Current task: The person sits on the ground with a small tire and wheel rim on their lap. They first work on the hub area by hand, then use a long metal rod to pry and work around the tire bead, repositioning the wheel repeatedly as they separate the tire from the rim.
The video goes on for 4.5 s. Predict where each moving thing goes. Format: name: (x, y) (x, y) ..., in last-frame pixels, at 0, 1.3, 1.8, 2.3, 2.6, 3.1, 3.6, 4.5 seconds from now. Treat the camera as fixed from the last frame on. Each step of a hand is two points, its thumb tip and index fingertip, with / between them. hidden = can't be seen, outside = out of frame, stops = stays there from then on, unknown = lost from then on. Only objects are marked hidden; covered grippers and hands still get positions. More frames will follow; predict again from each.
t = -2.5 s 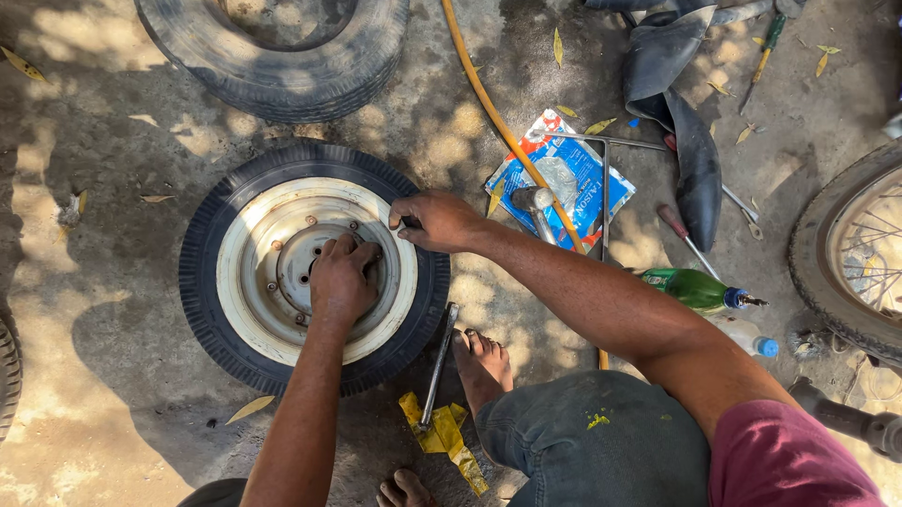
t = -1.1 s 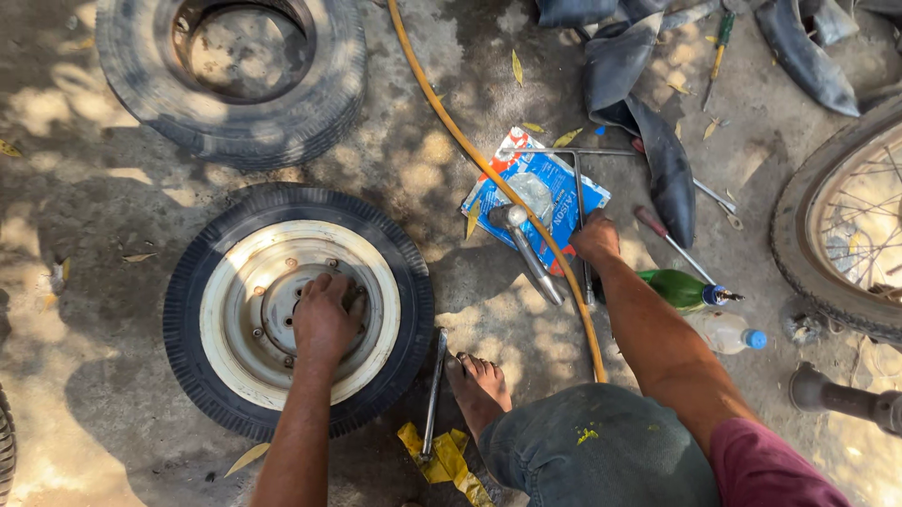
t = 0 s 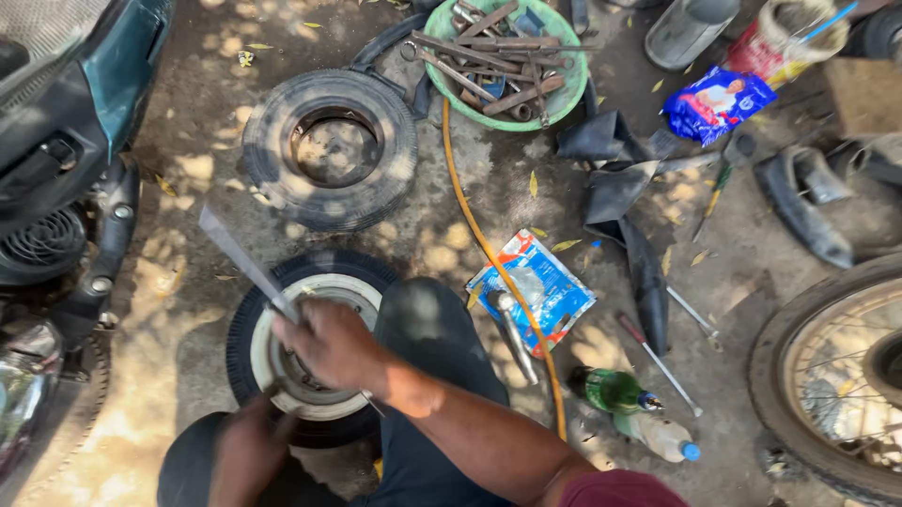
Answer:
metal T-handle socket wrench: (279, 300) (237, 228) (227, 291) (260, 229) (245, 293) (258, 298) (321, 213) (279, 295)
left hand: (287, 419)/(270, 392) (89, 424)/(94, 419) (225, 359)/(226, 348) (287, 314)/(231, 278) (235, 241)/(167, 221) (302, 301)/(330, 278) (317, 247)/(308, 220) (267, 225)/(246, 202)
right hand: (274, 323)/(292, 335) (251, 241)/(268, 263) (248, 306)/(268, 295) (242, 284)/(258, 261) (293, 370)/(288, 314) (305, 220)/(305, 197) (326, 226)/(334, 207) (310, 309)/(331, 308)

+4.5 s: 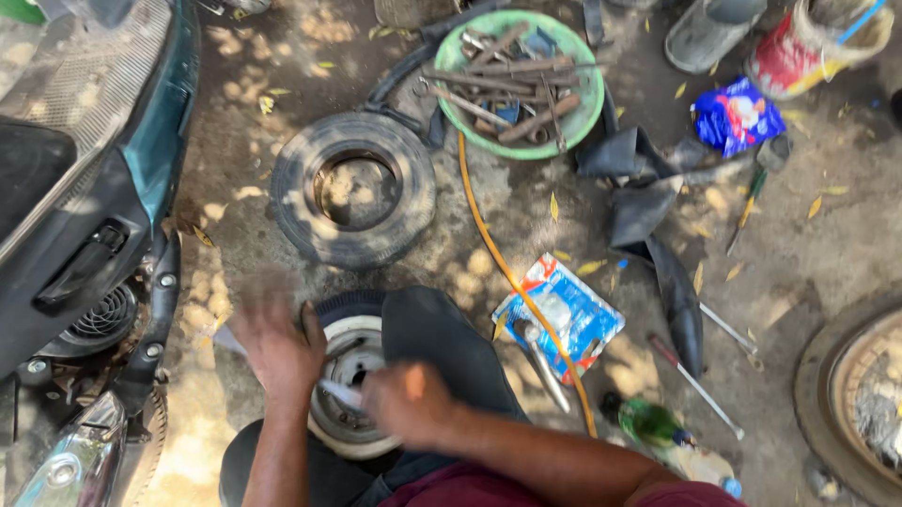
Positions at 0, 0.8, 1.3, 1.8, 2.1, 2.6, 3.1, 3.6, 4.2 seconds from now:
metal T-handle socket wrench: (321, 382) (302, 366) (318, 348) (314, 375) (295, 463) (327, 504) outside outside outside
left hand: (305, 307)/(284, 289) (311, 318)/(287, 275) (308, 398)/(274, 380) (236, 379)/(231, 388) outside outside (282, 499)/(274, 471) (336, 496)/(331, 462) (355, 506)/(362, 469)
right hand: (350, 384)/(370, 380) (346, 392)/(363, 383) (319, 295)/(322, 285) (312, 387)/(326, 361) (320, 461)/(340, 442) outside/(364, 490) outside/(329, 506) outside outside

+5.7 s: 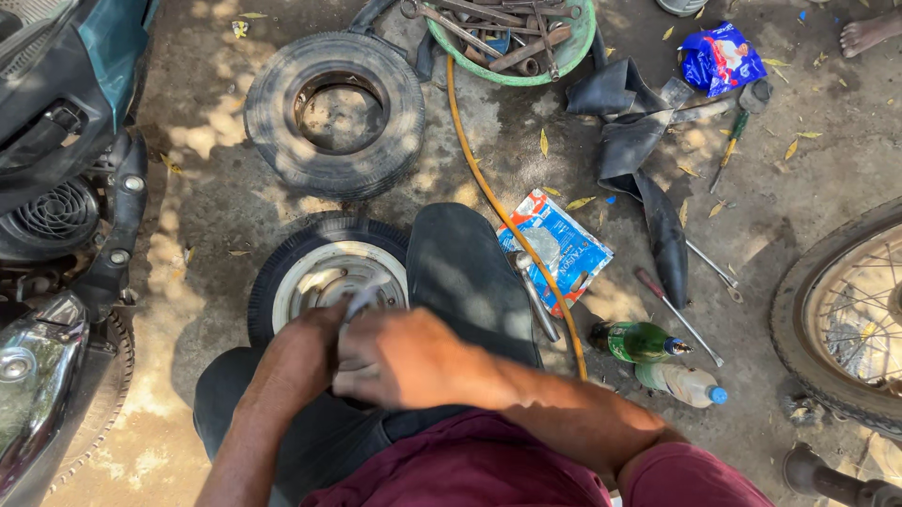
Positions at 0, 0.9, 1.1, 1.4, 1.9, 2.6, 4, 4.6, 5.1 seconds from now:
metal T-handle socket wrench: (358, 304) (351, 355) (307, 398) (359, 323) (345, 353) (306, 345) (328, 309) (299, 310) (293, 298)
left hand: (335, 334)/(338, 294) (343, 354)/(342, 331) (296, 315)/(276, 296) (339, 350)/(343, 308) (325, 305)/(315, 301) (244, 413)/(244, 439) (316, 211)/(307, 228) (310, 324)/(309, 292) (311, 310)/(306, 294)
right hand: (348, 392)/(355, 362) (384, 346)/(390, 334) (366, 483)/(379, 476) (355, 405)/(351, 388) (373, 363)/(401, 346) (310, 372)/(323, 326) (343, 365)/(381, 375) (332, 335)/(339, 346) (307, 318)/(313, 328)

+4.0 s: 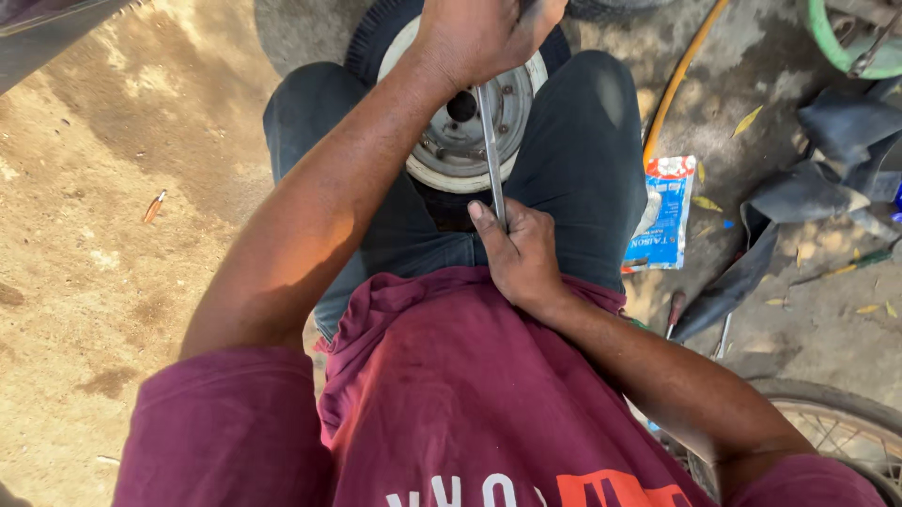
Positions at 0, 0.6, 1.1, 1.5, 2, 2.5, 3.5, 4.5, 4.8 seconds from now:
metal T-handle socket wrench: (486, 127) (452, 97) (452, 77) (436, 90) (437, 84) (426, 82) (443, 74) (431, 42) (415, 40)
left hand: (559, 3)/(524, 11) (428, 109)/(452, 77) (437, 95)/(443, 72) (432, 89)/(434, 78) (401, 20)/(411, 17) (454, 113)/(454, 63) (464, 94)/(517, 47) (484, 14)/outside (490, 26)/outside
right hand: (471, 200)/(492, 237) (497, 170)/(481, 180) (487, 132)/(471, 140) (475, 147)/(457, 153) (447, 111)/(419, 120) (413, 193)/(419, 176) (415, 175)/(420, 166) (416, 177)/(421, 166) (413, 176)/(417, 155)

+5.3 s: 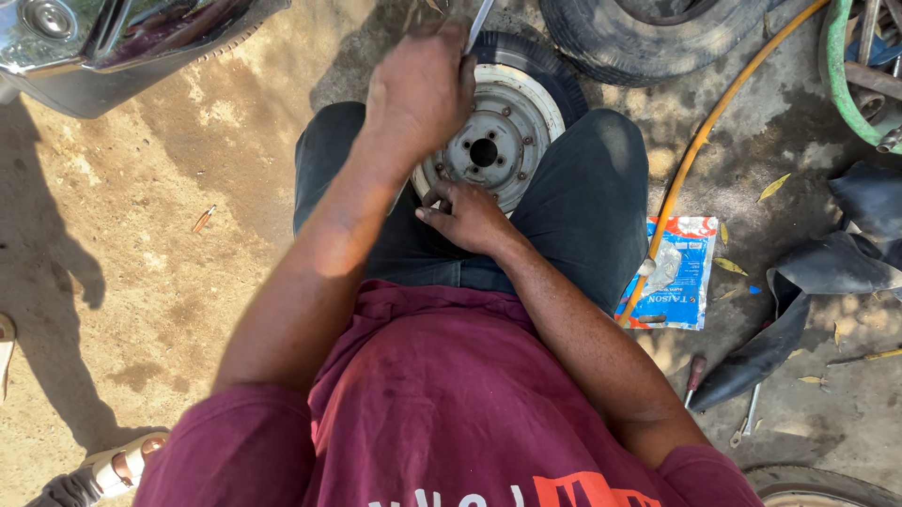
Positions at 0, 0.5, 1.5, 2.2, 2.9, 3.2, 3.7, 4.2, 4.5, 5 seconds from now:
metal T-handle socket wrench: (469, 45) (474, 71) (467, 89) (457, 60) (426, 57) (431, 70) (501, 135) (548, 165) (565, 176) (515, 192)
left hand: (472, 67)/(464, 38) (515, 47)/(487, 41) (432, 160)/(411, 130) (474, 121)/(445, 2) (309, 12)/(297, 7) (296, 2)/(297, 8) (232, 160)/(292, 154) (392, 175)/(394, 175) (520, 273)/(501, 215) (602, 65)/(595, 53)
right hand: (423, 215)/(432, 206) (421, 210)/(431, 201) outside (518, 137)/(517, 130) (493, 10)/(547, 34) (486, 80)/(542, 55) (499, 142)/(502, 131) (555, 189)/(574, 188) (555, 150)/(586, 105) (487, 286)/(526, 239)

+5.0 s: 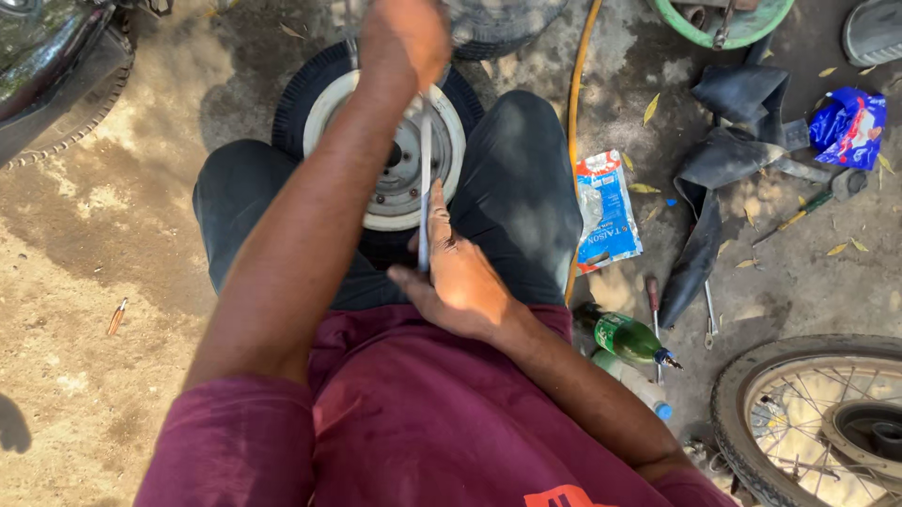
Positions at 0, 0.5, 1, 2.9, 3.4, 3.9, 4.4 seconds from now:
metal T-handle socket wrench: (426, 158) (463, 137) (489, 161) (428, 125) (456, 88) (463, 84) (460, 97)
left hand: (464, 23)/(454, 14) (519, 302)/(485, 274) (445, 211)/(414, 196) unknown
right hand: (426, 246)/(446, 189) (434, 62)/(441, 52) (540, 85)/(560, 108) (468, 197)/(486, 211) (481, 30)/(491, 29) (564, 86)/(585, 105) (510, 119)/(554, 98)

